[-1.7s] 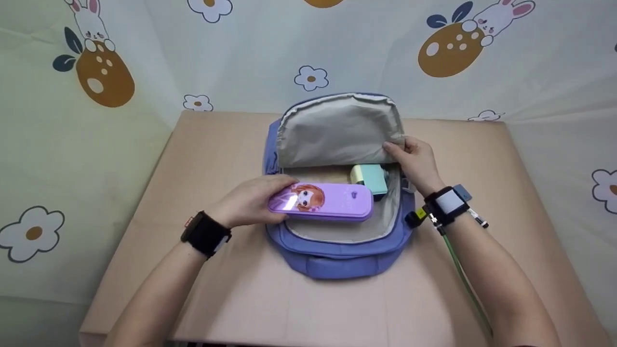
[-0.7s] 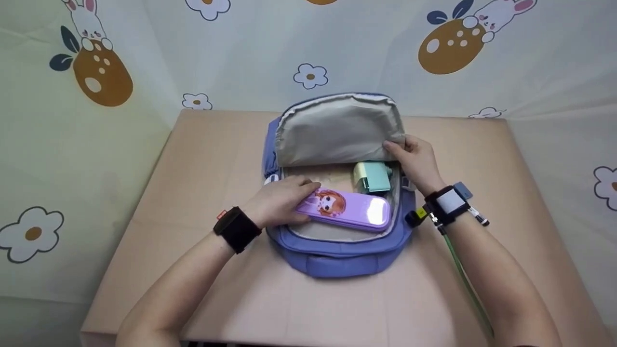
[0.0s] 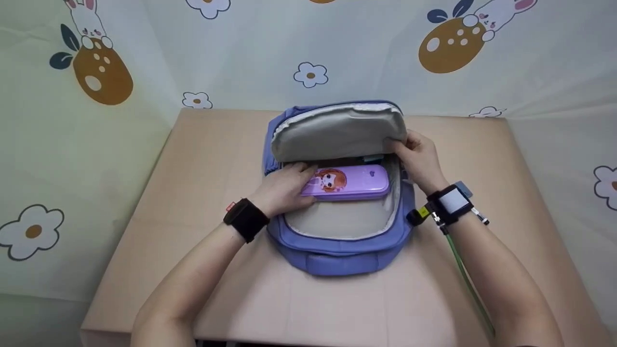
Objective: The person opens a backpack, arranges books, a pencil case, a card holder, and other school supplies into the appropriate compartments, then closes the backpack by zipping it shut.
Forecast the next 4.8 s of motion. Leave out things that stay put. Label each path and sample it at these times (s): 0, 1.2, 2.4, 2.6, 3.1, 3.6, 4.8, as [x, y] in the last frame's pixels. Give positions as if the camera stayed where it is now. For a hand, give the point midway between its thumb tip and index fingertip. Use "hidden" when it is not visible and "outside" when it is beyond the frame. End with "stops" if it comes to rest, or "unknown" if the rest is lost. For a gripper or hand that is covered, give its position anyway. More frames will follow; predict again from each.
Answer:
left hand: [312, 186] [290, 188] [300, 229] [326, 234] [350, 239] [376, 214] unknown
right hand: [383, 142] [390, 165] [386, 232] [383, 234] [390, 221] [399, 161] [404, 169]

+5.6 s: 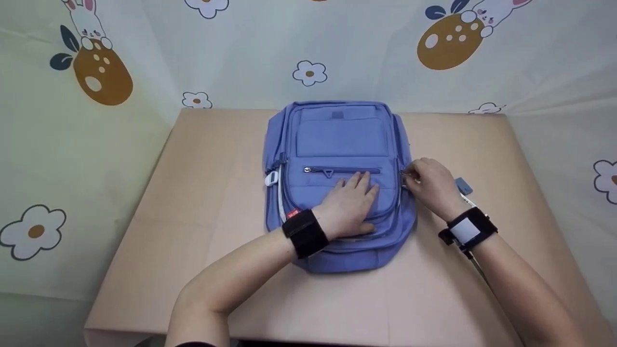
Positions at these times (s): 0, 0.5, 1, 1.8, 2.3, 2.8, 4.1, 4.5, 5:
left hand: [373, 212] [380, 222] [377, 223] [375, 227] [367, 223] [366, 222] [362, 225] [340, 233] [329, 223]
right hand: [403, 178] [403, 178] [408, 185] [405, 207] [403, 208] [404, 212] [392, 240] stops

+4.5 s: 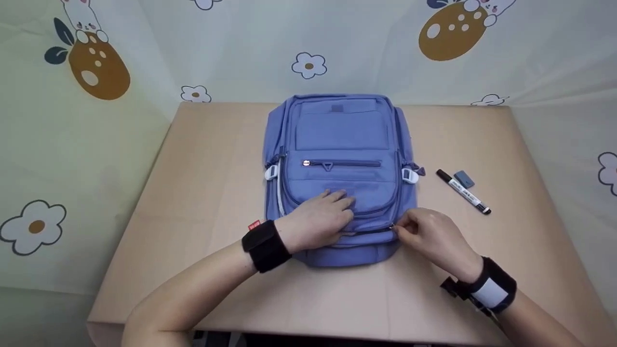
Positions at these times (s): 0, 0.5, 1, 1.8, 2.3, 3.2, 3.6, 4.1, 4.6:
left hand: [340, 227] [329, 217] [328, 220] [322, 228] [296, 221] [295, 222] [292, 224] [283, 220] [282, 221]
right hand: [393, 232] [394, 233] [376, 239] [368, 240] [370, 240] [330, 238] [331, 238] [329, 238] [305, 235]

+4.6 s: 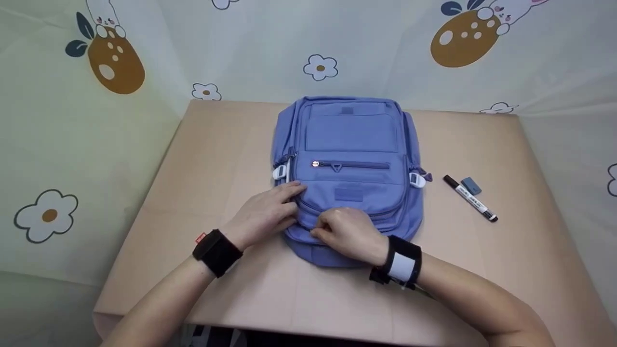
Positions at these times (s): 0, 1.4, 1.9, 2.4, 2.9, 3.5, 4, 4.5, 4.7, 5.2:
left hand: [289, 220] [302, 232] [289, 228] [277, 220] [280, 223] [291, 226] [286, 214] [277, 198] stops
right hand: [312, 235] [357, 237] [361, 232] [361, 231] [358, 232] [326, 233] [330, 229] [330, 231] [322, 228] [304, 221]

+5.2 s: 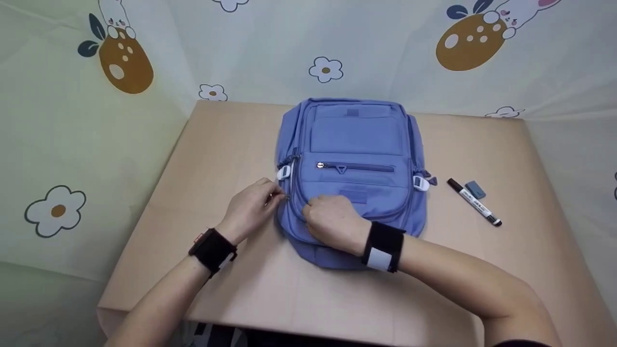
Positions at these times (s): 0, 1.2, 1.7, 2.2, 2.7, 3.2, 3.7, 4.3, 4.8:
left hand: [279, 199] [283, 155] [283, 158] [288, 154] [291, 159] [289, 172] [289, 179] [288, 180] [291, 200]
right hand: [306, 222] [308, 221] [334, 217] [342, 216] [342, 217] [341, 216] [352, 220] [378, 220] [378, 219]

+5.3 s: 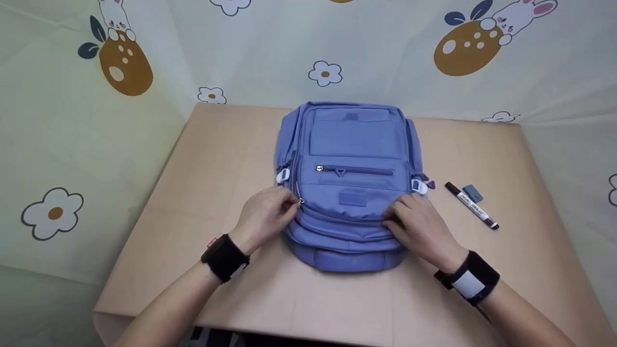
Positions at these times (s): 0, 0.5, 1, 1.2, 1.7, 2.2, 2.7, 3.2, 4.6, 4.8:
left hand: [292, 208] [292, 207] [300, 218] [313, 225] [326, 228] [327, 228] [346, 233] [360, 237] [317, 219] [316, 220]
right hand: [384, 222] [399, 216] [396, 214] [395, 214] [395, 214] [395, 217] [395, 217] [394, 218] [367, 239] [364, 237]

